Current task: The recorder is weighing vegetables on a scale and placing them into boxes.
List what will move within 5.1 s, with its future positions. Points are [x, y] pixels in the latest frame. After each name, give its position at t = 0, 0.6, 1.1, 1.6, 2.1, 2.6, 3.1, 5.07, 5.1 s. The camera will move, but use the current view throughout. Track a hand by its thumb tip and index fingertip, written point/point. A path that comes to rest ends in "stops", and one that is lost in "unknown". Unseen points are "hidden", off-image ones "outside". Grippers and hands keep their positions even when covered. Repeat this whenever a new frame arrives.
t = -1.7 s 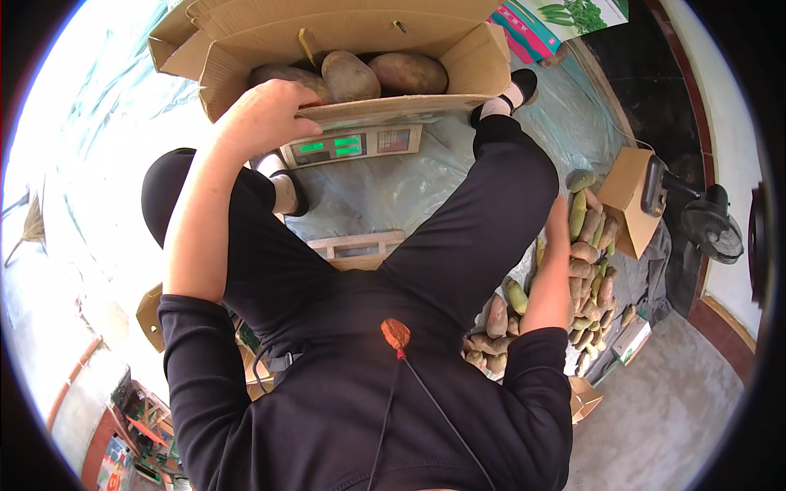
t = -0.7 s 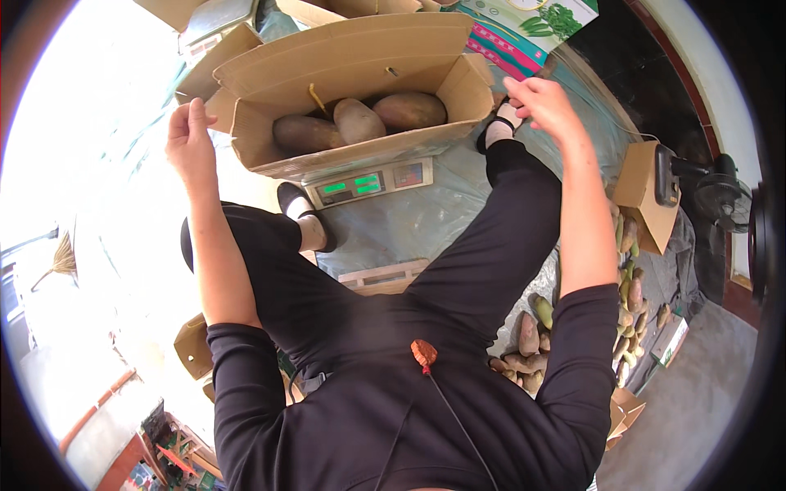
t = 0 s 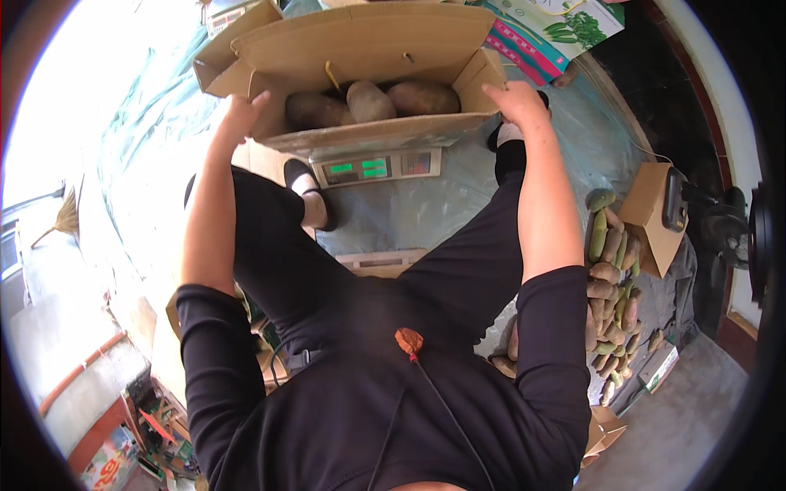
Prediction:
cardboard box with long lid flap, holding brown radishes: [368, 86] [374, 86] [372, 86] [343, 83] [224, 110] [196, 242] [213, 248] [174, 252] [174, 252]
left hand: [269, 90]/[255, 111] [273, 89]/[260, 109] [270, 97]/[270, 98] [257, 95]/[244, 105] [172, 148]/[174, 143] [164, 278]/[165, 286] [173, 283]/[162, 289] [416, 42]/[407, 25] [414, 43]/[405, 28]
right hand: [484, 86]/[499, 102] [488, 89]/[508, 105] [495, 89]/[508, 106] [478, 67]/[486, 83] [303, 42]/[333, 52] [234, 216]/[243, 211] [185, 203]/[198, 194] [416, 138]/[422, 126] [416, 138]/[422, 125]

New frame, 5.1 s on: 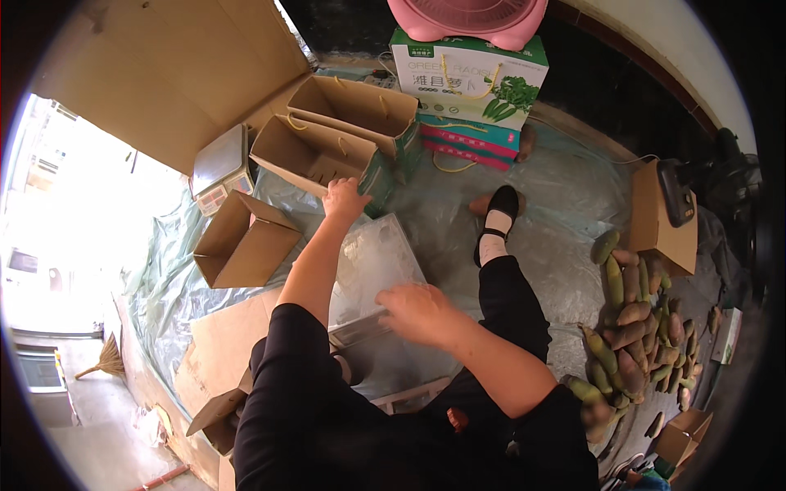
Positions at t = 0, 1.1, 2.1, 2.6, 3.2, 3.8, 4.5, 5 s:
green-sided cardboard box with yellow cord handles: [321, 163] [328, 234] [347, 277] [353, 308] [329, 299] [336, 298] [330, 288] [360, 290]
left hand: [368, 200]/[355, 186] [379, 317]/[368, 311] [332, 293]/[333, 294] [361, 339]/[364, 336] [348, 327]/[352, 318] [327, 327]/[328, 313] [302, 331]/[292, 318] [318, 320]/[309, 308]
right hand: [385, 322]/[388, 305] [420, 260]/[440, 254] [434, 276]/[435, 260] [440, 265]/[430, 251] [442, 246]/[436, 226] [556, 312]/[555, 309] [476, 374]/[479, 374] [497, 393]/[499, 393]

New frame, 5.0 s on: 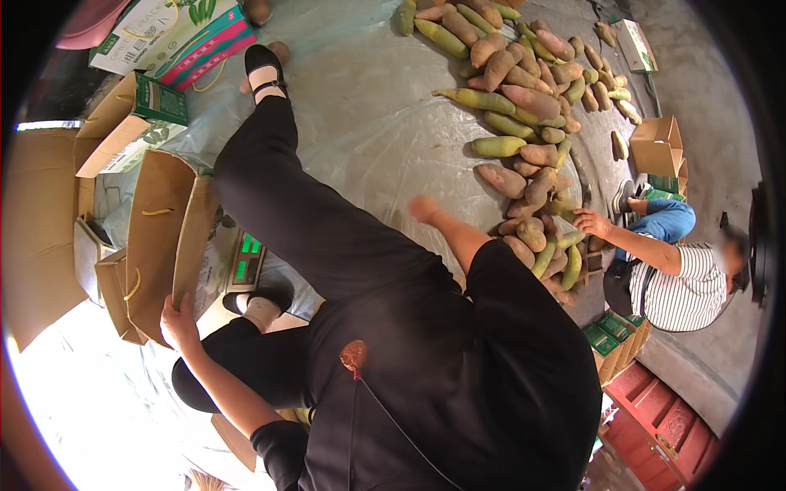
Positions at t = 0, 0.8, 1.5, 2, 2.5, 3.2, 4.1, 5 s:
green-sided cardboard box with yellow cord handles: [174, 243] [158, 256] [158, 257] [166, 259] [170, 250] [165, 267] [161, 254] [169, 242]
large pink-brown radish: [501, 179] [482, 175] [477, 191] [472, 171] [342, 62] [176, 261] hidden hidden
left hand: [183, 295]/[175, 294] [176, 315]/[169, 316] [173, 320]/[167, 320] [175, 320]/[170, 319] [188, 306]/[183, 307] [191, 312]/[185, 313] [182, 304]/[172, 305] [185, 299]/[179, 299]
right hand: [409, 211]/[413, 210] [473, 170]/[476, 161] [468, 188]/[470, 180] [460, 172]/[470, 159] [353, 57]/[358, 28] [174, 267]/[173, 249] [484, 248]/[490, 241] [439, 292]/[438, 285]

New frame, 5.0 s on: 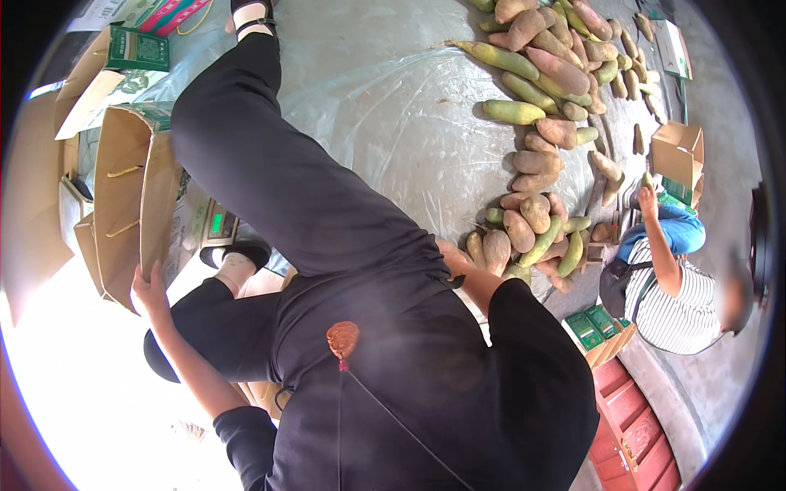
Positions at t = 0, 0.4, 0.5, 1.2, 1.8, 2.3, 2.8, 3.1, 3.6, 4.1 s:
green-sided cardboard box with yellow cord handles: [138, 203] [132, 217] [132, 217] [134, 220] [129, 229] [130, 228] [134, 216] [134, 209] [126, 220] [131, 218]
long green radish: hidden hidden hidden [447, 167] [37, 263] [121, 264] hidden hidden hidden hidden
left hand: [153, 263]/[149, 263] [151, 278]/[144, 280] [152, 278]/[145, 277] [162, 271]/[157, 270] [158, 267]/[158, 269] [160, 270]/[160, 267] [153, 264]/[144, 262] [152, 265]/[144, 264] [144, 273]/[139, 270] [147, 273]/[142, 272]
right hand: [429, 258]/[428, 251] [428, 250]/[430, 245] [431, 247]/[433, 243] [459, 153]/[452, 155] unknown

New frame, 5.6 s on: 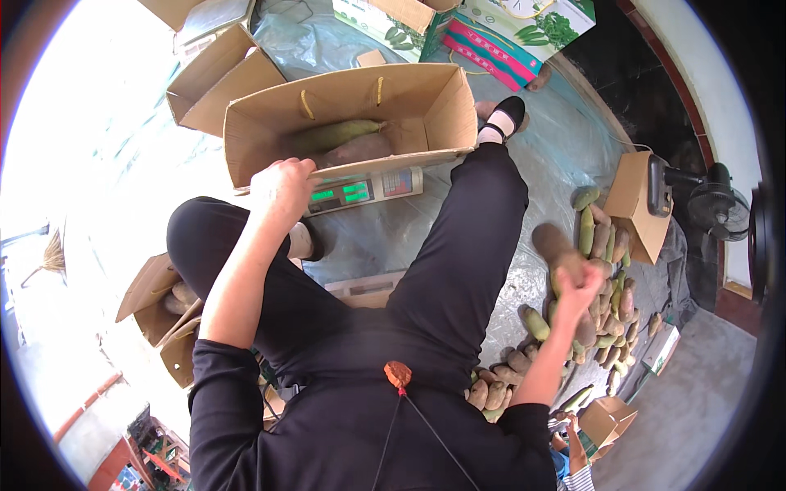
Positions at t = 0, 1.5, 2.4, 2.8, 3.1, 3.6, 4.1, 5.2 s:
rough brown radish: [559, 252] hidden hidden hidden hidden [320, 151] stops
tapered pinkish-brown radish: [478, 393] [478, 393] [448, 398] [453, 395] [452, 386] [494, 332] [540, 118] [395, 123]
left hand: [315, 180]/[306, 173] [291, 162]/[280, 145] [299, 161]/[290, 146] [308, 167]/[300, 156] [303, 170]/[293, 160] [310, 173]/[302, 165] [313, 176]/[304, 171] [303, 166]/[293, 149]
right hand: [561, 270]/[585, 263] [508, 309]/[512, 304] [436, 398]/[452, 405] [440, 395]/[457, 404] [438, 389]/[454, 398] [488, 334]/[503, 331] [544, 149]/[571, 96] [562, 201]/[565, 188]

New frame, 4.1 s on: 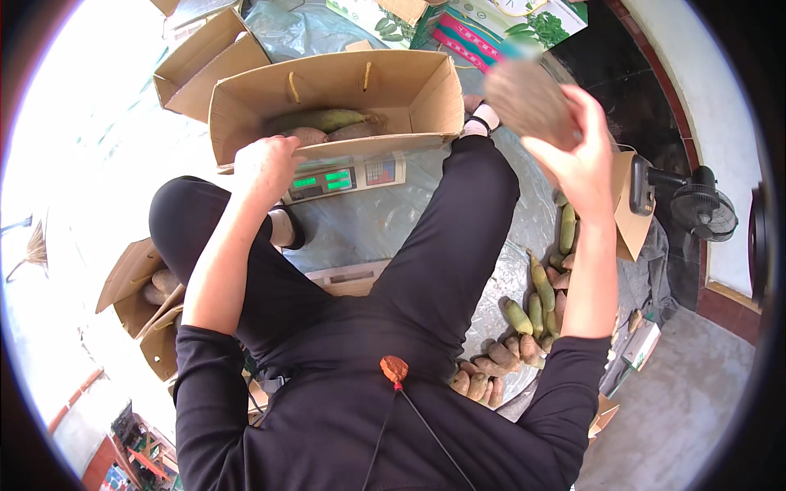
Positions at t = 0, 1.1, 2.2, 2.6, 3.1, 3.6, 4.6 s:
tapered pinkish-brown radish: [531, 104] [384, 110] stops
oblong reddish-brown radish: [476, 385] [476, 385] [462, 377] [450, 375] [467, 336] [555, 178] [379, 128]
left hand: [299, 160]/[290, 154] [289, 149]/[280, 132] [286, 144]/[277, 131] [292, 149]/[281, 137] [300, 157]/[291, 149] [302, 164]/[296, 160] [303, 165]/[299, 157]
right hand: [532, 138]/[560, 89] [547, 193]/[551, 181] [454, 372]/[456, 370] [442, 373]/[443, 369] [457, 333]/[464, 325] [560, 203]/[587, 183] [436, 79]/[430, 55]

